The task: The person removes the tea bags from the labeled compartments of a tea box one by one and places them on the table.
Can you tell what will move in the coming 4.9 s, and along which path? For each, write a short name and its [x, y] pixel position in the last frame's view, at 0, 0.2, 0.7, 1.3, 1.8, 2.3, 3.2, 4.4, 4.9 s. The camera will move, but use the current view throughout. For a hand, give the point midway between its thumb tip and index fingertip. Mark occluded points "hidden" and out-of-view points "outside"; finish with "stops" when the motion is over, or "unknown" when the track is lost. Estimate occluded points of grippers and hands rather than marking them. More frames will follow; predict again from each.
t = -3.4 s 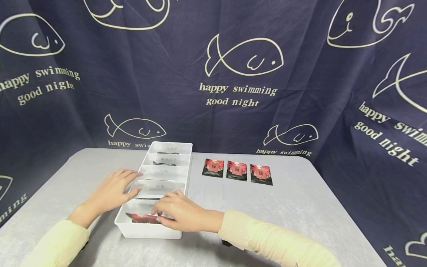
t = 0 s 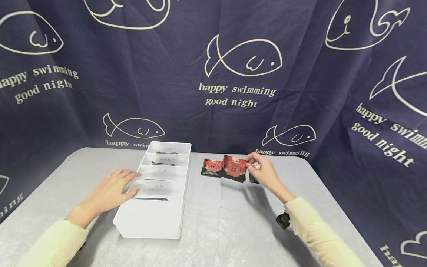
red and black tea bag: [234, 168] [244, 168] [264, 170] [283, 172] [286, 176] [285, 176] stops
right hand: [250, 163] [260, 163] [282, 164] [301, 167] [303, 170] [301, 168] [299, 171] [263, 171] [244, 176]

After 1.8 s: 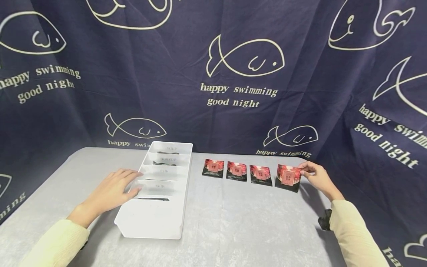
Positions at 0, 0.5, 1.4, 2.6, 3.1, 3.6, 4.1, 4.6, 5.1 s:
right hand: [305, 171] [303, 169] [300, 172] [265, 172] [245, 177] [226, 183] [206, 189] [189, 193] [177, 196]

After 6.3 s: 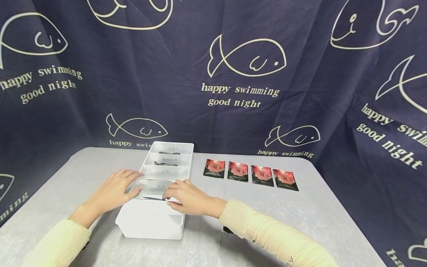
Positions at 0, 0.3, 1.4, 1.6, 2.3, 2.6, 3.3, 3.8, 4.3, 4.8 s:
green and black tea bag: [153, 198] [154, 198] [159, 193] [160, 191] [170, 174] [180, 169] [209, 172] [211, 183] [212, 186] [212, 188]
right hand: [169, 203] [169, 203] [172, 189] [174, 186] [186, 163] [196, 158] [225, 163] [225, 174] [227, 178] [230, 180]

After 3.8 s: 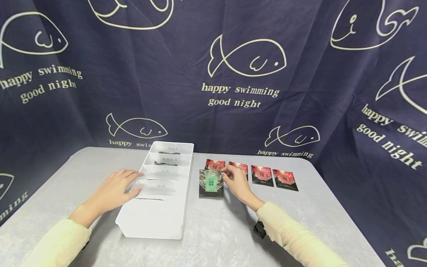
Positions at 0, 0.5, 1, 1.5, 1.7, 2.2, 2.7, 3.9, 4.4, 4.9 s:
right hand: [225, 174] [227, 178] [230, 180] [228, 178] [225, 177] [212, 179] [195, 186] [168, 201] stops

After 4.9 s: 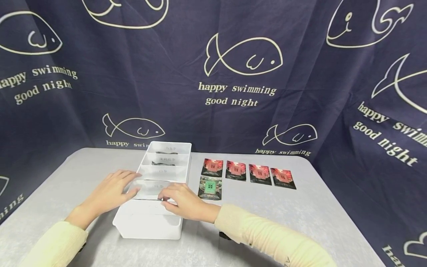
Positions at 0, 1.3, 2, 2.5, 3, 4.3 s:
green and black tea bag: [149, 199] [160, 188] [172, 172] [198, 172] [221, 179] [235, 190]
right hand: [163, 203] [174, 179] [189, 163] [214, 164] [236, 172] [250, 181]

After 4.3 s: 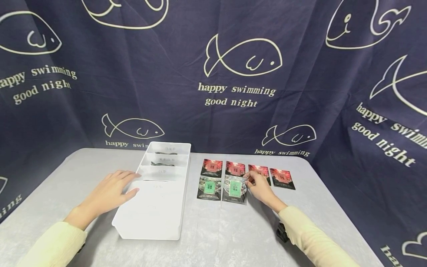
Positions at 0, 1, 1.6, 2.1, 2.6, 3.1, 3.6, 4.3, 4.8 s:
right hand: [249, 181] [245, 178] [225, 180] [206, 181] [188, 180] [179, 177] [171, 181] [169, 184] [169, 184]

